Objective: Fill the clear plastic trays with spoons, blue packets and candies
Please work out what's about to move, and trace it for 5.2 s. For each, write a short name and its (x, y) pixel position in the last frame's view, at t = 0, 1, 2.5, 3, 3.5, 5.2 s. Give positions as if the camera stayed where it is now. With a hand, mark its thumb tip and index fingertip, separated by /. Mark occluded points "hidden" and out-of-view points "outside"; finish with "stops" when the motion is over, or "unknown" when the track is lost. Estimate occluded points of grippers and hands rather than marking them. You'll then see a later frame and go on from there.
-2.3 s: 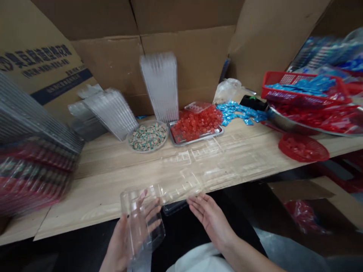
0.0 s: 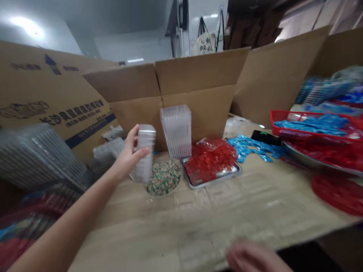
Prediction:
clear plastic tray: hidden (158, 266) (160, 246) stops
small stack of clear trays: (143, 153) outside hidden hidden hidden (130, 142)
clear plastic tray: hidden hidden hidden hidden (115, 211) (107, 220)
left hand: (149, 147)/(138, 126) outside unknown
right hand: (231, 230)/(229, 227) outside outside outside (120, 212)/(122, 214) (187, 203)/(188, 211)

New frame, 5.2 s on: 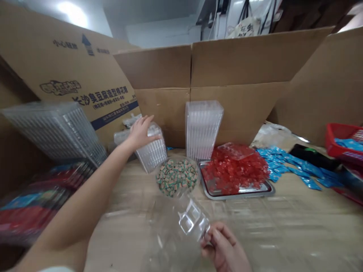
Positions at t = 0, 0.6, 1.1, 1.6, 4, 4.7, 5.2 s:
clear plastic tray: (122, 215) (122, 215) (132, 216) (137, 213) (144, 216) stops
clear plastic tray: (181, 221) (99, 258) (116, 255) (117, 255) (127, 262) stops
red wrapped candy: hidden hidden hidden hidden hidden (221, 180) (231, 215)
left hand: (160, 140)/(152, 118) outside/(109, 262) (137, 228)/(135, 209) (144, 231)/(141, 212) unknown
right hand: (212, 228)/(210, 236) outside outside outside/(283, 269) (257, 185)/(251, 181) (220, 182)/(218, 179) (236, 214)/(235, 217)

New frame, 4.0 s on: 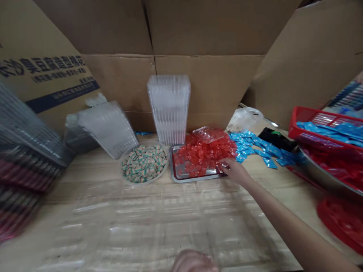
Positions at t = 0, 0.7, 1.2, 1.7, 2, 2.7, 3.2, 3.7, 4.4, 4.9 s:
red wrapped candy: hidden (190, 163) (185, 197) (197, 222) (199, 217) (200, 225) (214, 238) (223, 225) (238, 227) (228, 220)
right hand: (223, 166)/(219, 163) (189, 165)/(188, 163) (188, 195)/(189, 198) (208, 222)/(206, 225) (208, 223)/(205, 222) (210, 222)/(205, 233) (223, 231)/(219, 239) (234, 229)/(229, 234) (244, 221)/(241, 225) (272, 209)/(262, 203)

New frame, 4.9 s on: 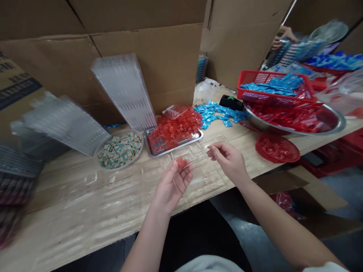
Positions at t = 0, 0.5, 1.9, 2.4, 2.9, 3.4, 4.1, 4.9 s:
bunch of red spoons: hidden hidden hidden (309, 119) (344, 83) (207, 173) (205, 184) (214, 185)
red plastic spoon: hidden hidden hidden hidden hidden hidden (219, 178) (221, 150)
right hand: (212, 148)/(208, 147) (288, 133)/(288, 135) (320, 123)/(308, 119) (300, 127)/(293, 119) (314, 95)/(315, 93) (204, 163)/(204, 161) (224, 163)/(221, 161) (239, 167)/(234, 168)

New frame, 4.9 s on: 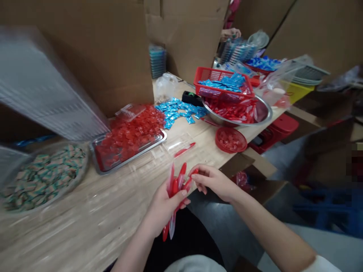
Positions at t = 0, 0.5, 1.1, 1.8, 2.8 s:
bunch of red spoons: (174, 198) (161, 204) (108, 227) (133, 234) hidden
red plastic spoon: (189, 184) (197, 178) (206, 171) stops
left hand: (187, 187)/(182, 180) (172, 188)/(167, 184) (113, 197)/(117, 197) (143, 207)/(145, 207) (60, 249)/(64, 240)

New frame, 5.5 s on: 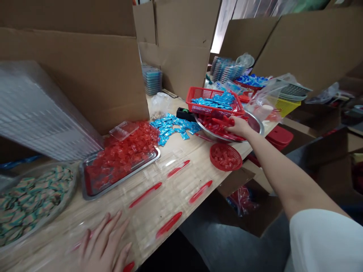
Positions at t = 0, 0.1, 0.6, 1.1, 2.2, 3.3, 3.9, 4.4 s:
red plastic spoon: (82, 242) (82, 242) (82, 242) hidden outside (51, 268) stops
bunch of red spoons: (226, 121) (226, 119) (144, 180) (64, 227) hidden outside outside outside
left hand: (123, 243)/(129, 220) (126, 243)/(133, 219) (121, 172)/(141, 169) (67, 217)/(69, 221) unknown
right hand: (224, 129)/(225, 123) (224, 125)/(227, 118) (132, 176)/(135, 173) (65, 244)/(72, 225) outside/(19, 270) outside outside outside

